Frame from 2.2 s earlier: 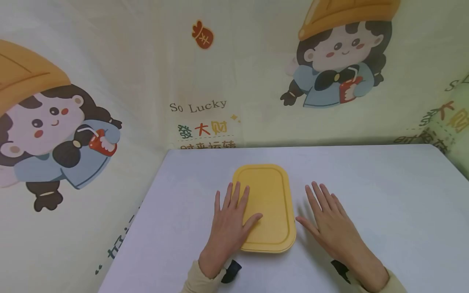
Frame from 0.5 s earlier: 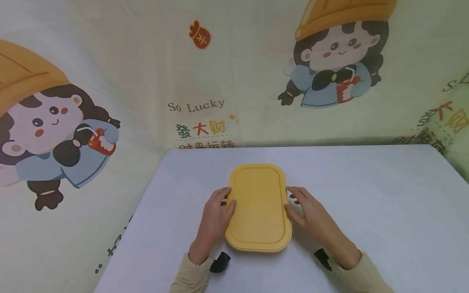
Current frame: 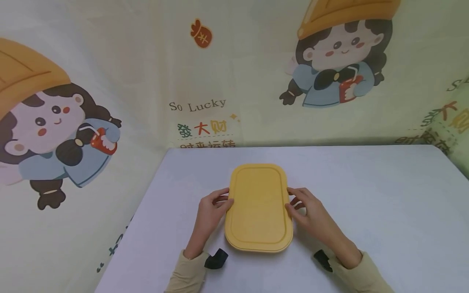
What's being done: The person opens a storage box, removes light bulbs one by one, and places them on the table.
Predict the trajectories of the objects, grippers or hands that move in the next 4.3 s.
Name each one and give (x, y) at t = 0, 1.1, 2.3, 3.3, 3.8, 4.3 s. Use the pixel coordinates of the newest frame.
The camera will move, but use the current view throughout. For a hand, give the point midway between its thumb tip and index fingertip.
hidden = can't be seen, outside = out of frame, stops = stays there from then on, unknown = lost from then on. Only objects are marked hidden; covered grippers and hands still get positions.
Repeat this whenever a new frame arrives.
yellow box lid: (259, 207) (258, 204) (247, 200) (222, 196) (211, 196) (202, 197)
left hand: (231, 196) (230, 195) (219, 192) (194, 186) (186, 187) (177, 191)
right hand: (287, 199) (286, 197) (276, 191) (247, 190) (235, 192) (223, 194)

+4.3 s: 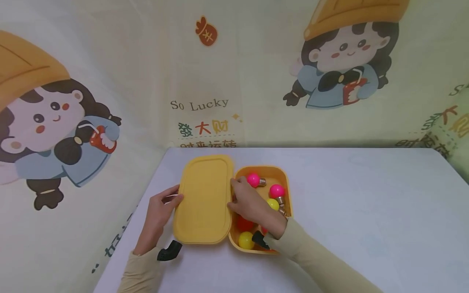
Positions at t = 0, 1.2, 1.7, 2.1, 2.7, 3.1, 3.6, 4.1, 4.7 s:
yellow box lid: (205, 199) (194, 204) (194, 206) (193, 209) stops
left hand: (178, 191) (170, 200) (169, 202) (169, 203) (170, 198) (177, 194) (192, 191) (213, 194) (227, 195)
right hand: (226, 196) (216, 204) (214, 206) (214, 206) (208, 197) (217, 194) (232, 192) (248, 190) (256, 190)

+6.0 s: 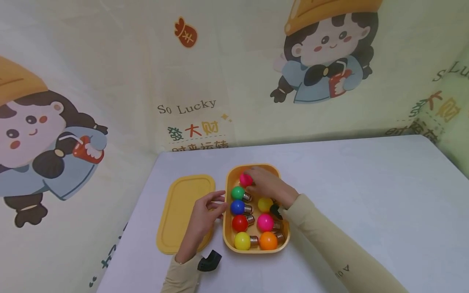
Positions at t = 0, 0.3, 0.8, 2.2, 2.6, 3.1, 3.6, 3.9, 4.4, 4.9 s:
pink light bulb: (246, 180) (246, 180) (246, 181) (264, 172) (272, 170) (281, 167) (289, 170) (289, 172) (291, 173) (297, 185)
right hand: (244, 186) (244, 186) (245, 186) (264, 177) (273, 174) (283, 171) (289, 174) stops

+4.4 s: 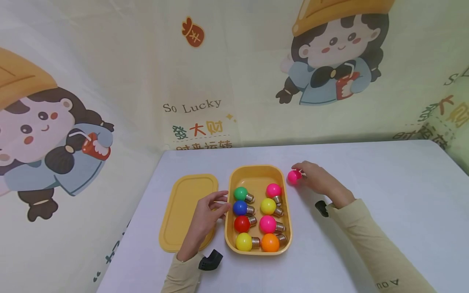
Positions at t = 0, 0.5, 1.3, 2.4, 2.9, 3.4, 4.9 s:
pink light bulb: (295, 177) (297, 189) stops
pink light bulb: (275, 192) (275, 192) (275, 192) (275, 192) (268, 192) (266, 192) (283, 184)
right hand: (296, 177) (296, 177) (290, 181) (268, 187) (264, 192) (264, 196) (282, 193)

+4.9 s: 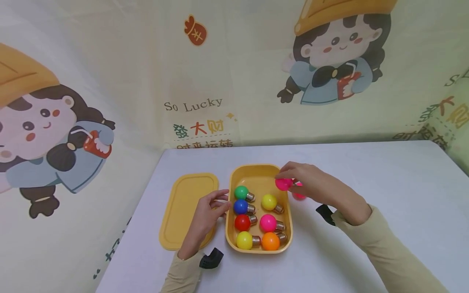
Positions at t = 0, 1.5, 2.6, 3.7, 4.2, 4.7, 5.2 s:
pink light bulb: (284, 183) (305, 202) (303, 203) hidden hidden hidden hidden
right hand: (283, 192) (304, 209) (300, 205) (268, 209) (268, 210) (265, 211) (262, 211)

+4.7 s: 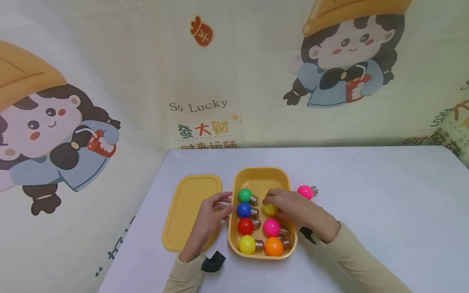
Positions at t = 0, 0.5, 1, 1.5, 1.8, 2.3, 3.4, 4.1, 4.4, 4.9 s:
yellow light bulb: (270, 208) (269, 207) (272, 203) (281, 199) (294, 198) (307, 201) (309, 209) (306, 211) stops
right hand: (270, 215) (266, 215) (272, 210) (282, 206) (294, 206) (306, 208) (309, 215) (308, 213) (302, 213) (287, 214)

